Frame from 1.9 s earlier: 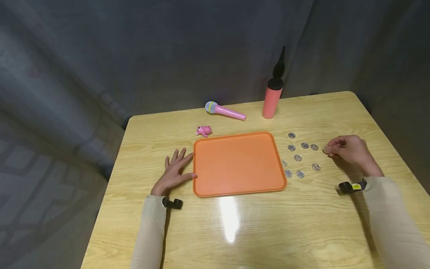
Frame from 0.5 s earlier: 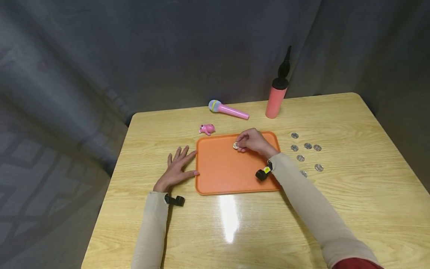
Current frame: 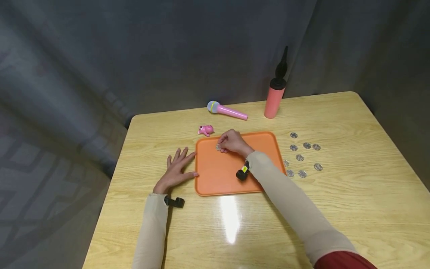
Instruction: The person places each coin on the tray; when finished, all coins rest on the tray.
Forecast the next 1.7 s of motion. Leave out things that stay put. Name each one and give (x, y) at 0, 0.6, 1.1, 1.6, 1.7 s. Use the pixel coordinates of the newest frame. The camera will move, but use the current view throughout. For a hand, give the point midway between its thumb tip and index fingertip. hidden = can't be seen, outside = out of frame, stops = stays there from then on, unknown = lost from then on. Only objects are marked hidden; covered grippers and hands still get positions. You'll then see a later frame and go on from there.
silver coin: (219, 147) (210, 148) (209, 151) stops
right hand: (220, 146) (210, 148) (208, 152) (211, 147) (214, 145)

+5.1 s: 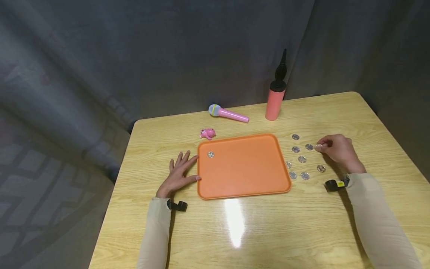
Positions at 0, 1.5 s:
silver coin: (318, 148) (270, 140)
right hand: (322, 147) (273, 138)

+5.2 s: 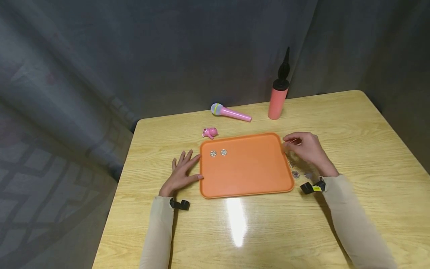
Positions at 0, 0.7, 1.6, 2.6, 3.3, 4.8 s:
silver coin: hidden (324, 168) (324, 167) (312, 164) stops
right hand: (288, 142) (328, 157) (327, 167) (327, 165) (341, 156) (384, 189)

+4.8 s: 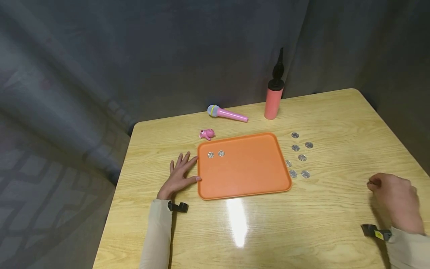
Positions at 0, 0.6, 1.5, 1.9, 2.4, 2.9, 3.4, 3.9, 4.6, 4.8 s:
right hand: (380, 186) (378, 184) (364, 175) (364, 176) (364, 176) (336, 165) (313, 162) stops

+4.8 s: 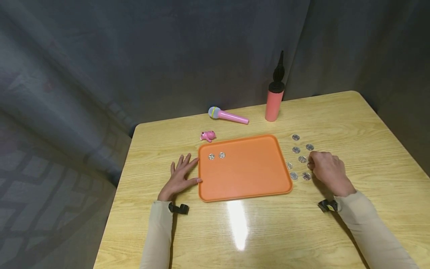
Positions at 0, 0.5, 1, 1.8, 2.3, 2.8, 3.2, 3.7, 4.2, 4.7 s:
right hand: (316, 166) (316, 166) (319, 161) (304, 158) (306, 158) (305, 157) (307, 157) (309, 160) (309, 161) (313, 150)

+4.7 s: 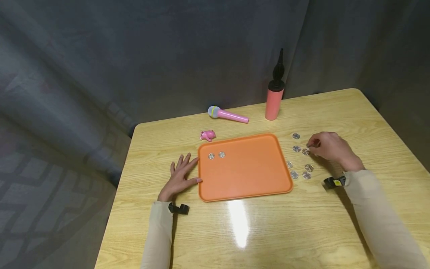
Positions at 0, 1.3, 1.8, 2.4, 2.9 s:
silver coin: (310, 146) (312, 146) (314, 146) (309, 142) (283, 140)
right hand: (314, 149) (316, 149) (318, 148) (314, 141) (288, 138)

